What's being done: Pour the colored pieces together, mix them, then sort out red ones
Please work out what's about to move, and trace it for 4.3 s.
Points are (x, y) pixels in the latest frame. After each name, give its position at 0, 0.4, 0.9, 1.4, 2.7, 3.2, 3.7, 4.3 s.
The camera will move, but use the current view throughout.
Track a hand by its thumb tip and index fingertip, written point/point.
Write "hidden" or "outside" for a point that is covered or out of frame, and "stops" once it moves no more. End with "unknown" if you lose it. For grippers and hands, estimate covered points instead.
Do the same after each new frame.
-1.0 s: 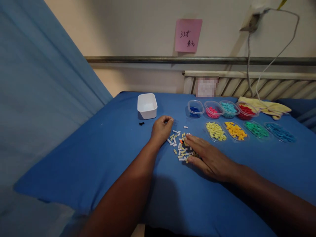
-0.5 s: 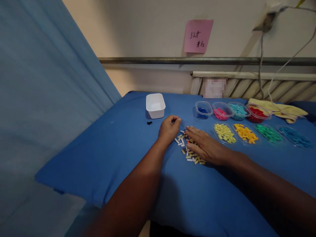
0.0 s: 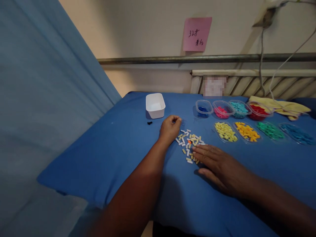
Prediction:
left hand: (180, 119)/(180, 120) (180, 119)/(181, 120) (178, 122)/(181, 119) (179, 122)/(181, 119) (188, 132)/(189, 131) (186, 132)/(188, 131) (186, 133)/(189, 132) (188, 139)/(190, 139)
right hand: (200, 172)/(190, 156) (209, 155)/(200, 149) (211, 157)/(206, 157) (210, 153)/(204, 153) (199, 156)/(196, 158) (199, 156)/(193, 156) (206, 146)/(199, 140) (208, 144)/(202, 137)

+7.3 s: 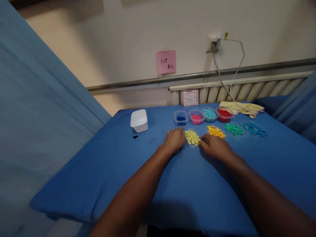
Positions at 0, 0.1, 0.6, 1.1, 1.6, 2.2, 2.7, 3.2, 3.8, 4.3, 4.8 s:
clear plastic lid: (192, 138) (193, 138) (191, 140) (185, 138) (187, 139) (181, 139) (177, 140) (184, 131) (153, 140) (144, 149) (144, 144)
pale yellow pieces: (192, 138) (193, 138) (191, 140) (185, 138) (187, 139) (181, 138) (177, 149) (181, 150) hidden hidden (183, 148)
left hand: (184, 133)/(184, 132) (184, 132)/(185, 131) (182, 134)/(185, 131) (179, 133)/(181, 130) (177, 149)/(181, 149) (167, 151)/(172, 147) (167, 136)/(172, 133) (176, 143)/(180, 139) (188, 160)/(189, 158) unknown
right hand: (200, 141)/(201, 140) (197, 146)/(200, 142) (196, 148)/(198, 141) (192, 143)/(192, 138) (193, 139)/(195, 141) (190, 139)/(189, 139) (187, 145)/(187, 141) (195, 135)/(195, 132) (161, 135)/(160, 132) (155, 143)/(157, 143) (218, 139)/(226, 135)

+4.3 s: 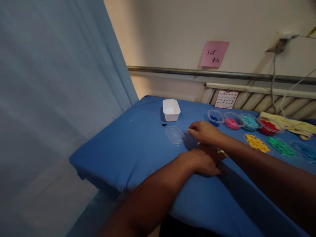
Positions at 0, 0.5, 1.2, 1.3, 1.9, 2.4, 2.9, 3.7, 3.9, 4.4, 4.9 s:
pile of white and yellow pieces: (216, 145) (218, 145) (219, 143) (219, 143) (217, 143) (216, 144) (210, 146) (210, 146) (210, 146) (215, 145) (218, 143)
clear plastic lid: (257, 144) (257, 144) (247, 137) (247, 135) (244, 135) (243, 135) (228, 135) (215, 134) (216, 136) (228, 127) (233, 125)
orange-yellow pieces: (257, 144) (257, 144) (247, 136) (247, 135) (244, 135) (243, 135) (227, 135) (213, 139) (215, 143) (218, 143) (219, 140)
right hand: (189, 131)/(189, 132) (263, 147)/(270, 145) (252, 142)/(263, 140) (250, 141)/(262, 139) (243, 142)/(254, 131) (253, 138)/(255, 137) (240, 136)/(241, 137) (229, 137)/(226, 135) (231, 138)/(227, 136) (243, 131)/(241, 131) (246, 129)/(245, 130)

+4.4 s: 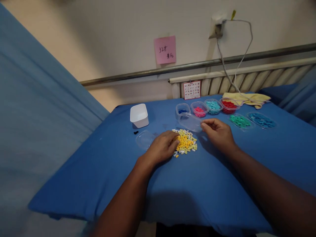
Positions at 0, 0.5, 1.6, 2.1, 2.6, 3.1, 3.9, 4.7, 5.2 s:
clear plastic lid: (191, 122) (196, 119) (197, 118) (199, 121) (186, 132) (173, 133) (146, 144) (146, 141) (150, 142)
left hand: (179, 143)/(182, 138) (189, 147)/(191, 136) (183, 140)/(180, 134) (196, 148)/(191, 130) (173, 133)/(166, 122) (164, 137)/(158, 125) (136, 150)/(136, 149) (140, 144)/(131, 135) (155, 151)/(154, 132)
right hand: (201, 124)/(202, 123) (205, 120)/(206, 121) (206, 120)/(208, 121) (207, 125)/(211, 120) (196, 135)/(197, 129) (198, 136)/(195, 132) (196, 137)/(195, 140) stops

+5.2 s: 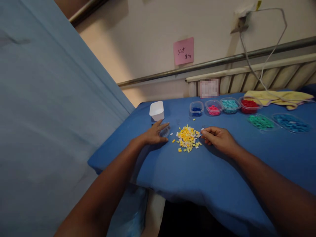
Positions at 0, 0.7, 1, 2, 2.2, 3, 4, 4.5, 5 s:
clear plastic lid: (162, 132) (163, 129) (163, 129) (167, 130) (168, 130) (163, 131) (141, 130) (143, 129) (144, 127)
clear plastic lid: (162, 132) (163, 128) (163, 128) (167, 129) (168, 129) (163, 131) (141, 130) (143, 128) (144, 127)
left hand: (166, 139)/(167, 124) (170, 133)/(166, 122) (172, 133)/(168, 123) (161, 139)/(168, 122) (165, 138)/(172, 121) (170, 137)/(169, 123) (143, 138)/(150, 129) (155, 116)/(156, 113) (150, 123)/(144, 119)

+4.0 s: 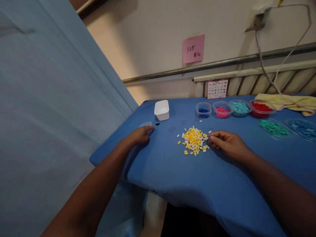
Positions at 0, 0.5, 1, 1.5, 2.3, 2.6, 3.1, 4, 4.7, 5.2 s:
pile of white and yellow pieces: (195, 140) (195, 140) (195, 140) (195, 140) (202, 132) (198, 135) (199, 135) (193, 137) stops
clear plastic lid: (146, 129) (147, 127) (149, 126) (150, 126) stops
clear plastic lid: (146, 128) (147, 127) (149, 125) (150, 126) stops
orange-yellow pieces: (194, 138) (194, 138) (194, 138) (194, 138) (201, 131) (197, 136) (198, 134) (191, 138) stops
clear plastic lid: (275, 128) (275, 128) (275, 128) (275, 128) (262, 124) (237, 131) (234, 132) (201, 125) (193, 124) (186, 122)
green pieces: (275, 128) (275, 128) (275, 128) (275, 128) (262, 123) (238, 130) (234, 132) (201, 126) (193, 133) (193, 133)
left hand: (147, 137)/(155, 128) (160, 115)/(161, 111) (154, 122)/(149, 117) (157, 120)/(153, 117) (208, 133)/(204, 121) (209, 123)/(207, 124) (197, 127)/(197, 122) (185, 123)/(189, 116) (190, 126)/(193, 119) (188, 120)/(191, 119)
right hand: (208, 138)/(208, 139) (208, 135)/(207, 138) (209, 134)/(208, 136) (212, 131)/(209, 134) (265, 133)/(267, 134) (249, 141)/(248, 140) (239, 141)/(244, 122) (209, 133)/(203, 115) (209, 125)/(192, 118) (207, 126)/(189, 116)

